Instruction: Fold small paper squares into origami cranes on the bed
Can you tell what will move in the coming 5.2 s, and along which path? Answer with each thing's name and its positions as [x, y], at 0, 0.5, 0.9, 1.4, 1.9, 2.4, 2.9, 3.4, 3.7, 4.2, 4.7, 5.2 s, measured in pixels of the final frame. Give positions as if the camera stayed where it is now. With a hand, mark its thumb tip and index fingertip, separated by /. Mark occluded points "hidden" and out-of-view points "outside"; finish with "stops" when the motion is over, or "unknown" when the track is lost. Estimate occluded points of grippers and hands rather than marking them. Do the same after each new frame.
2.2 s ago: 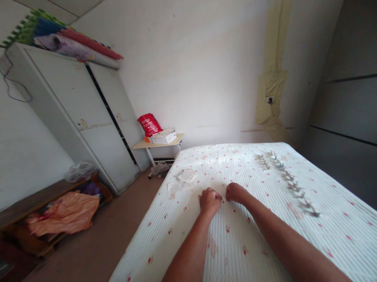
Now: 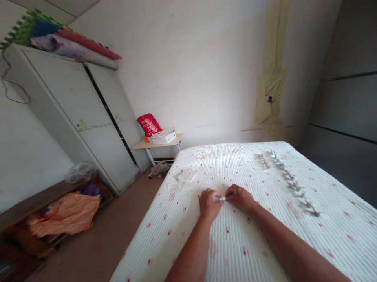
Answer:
right hand: [229, 199]/[227, 198] [227, 195]/[227, 199] [225, 197]/[227, 197] [223, 197]/[225, 197] stops

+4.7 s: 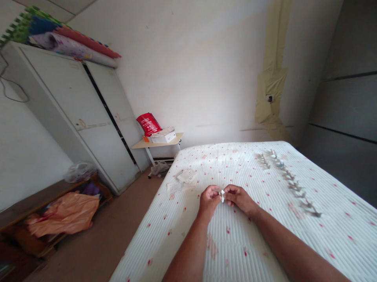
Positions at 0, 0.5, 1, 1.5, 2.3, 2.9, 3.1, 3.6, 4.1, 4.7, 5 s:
left hand: [222, 197]/[220, 191] [223, 196]/[222, 199] [221, 197]/[224, 196] [221, 197]/[222, 196] [220, 196]/[219, 194] [220, 195]/[219, 195] [221, 196]/[219, 197] [223, 198]/[222, 195] [224, 198]/[221, 196] [222, 195]/[219, 196] [220, 194]/[218, 197]

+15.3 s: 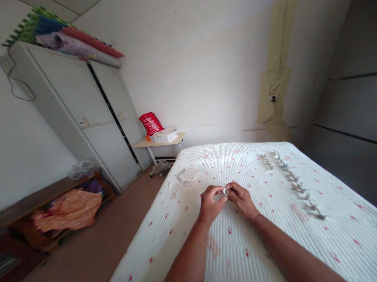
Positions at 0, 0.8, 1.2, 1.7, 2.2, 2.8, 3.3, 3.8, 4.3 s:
left hand: [224, 199]/[225, 191] [222, 197]/[224, 191] [222, 196]/[222, 188] [220, 194]/[220, 187] [221, 195]/[219, 193] [220, 192]/[220, 191] [219, 192]/[218, 196] [216, 191]/[216, 194] [216, 191]/[217, 194]
right hand: [229, 191]/[227, 192] [228, 191]/[227, 193] [228, 190]/[227, 192] [228, 191]/[227, 192] [228, 190]/[227, 191] [229, 192]/[226, 192] [226, 191]/[227, 192] [225, 196]/[222, 193] [225, 197]/[219, 197]

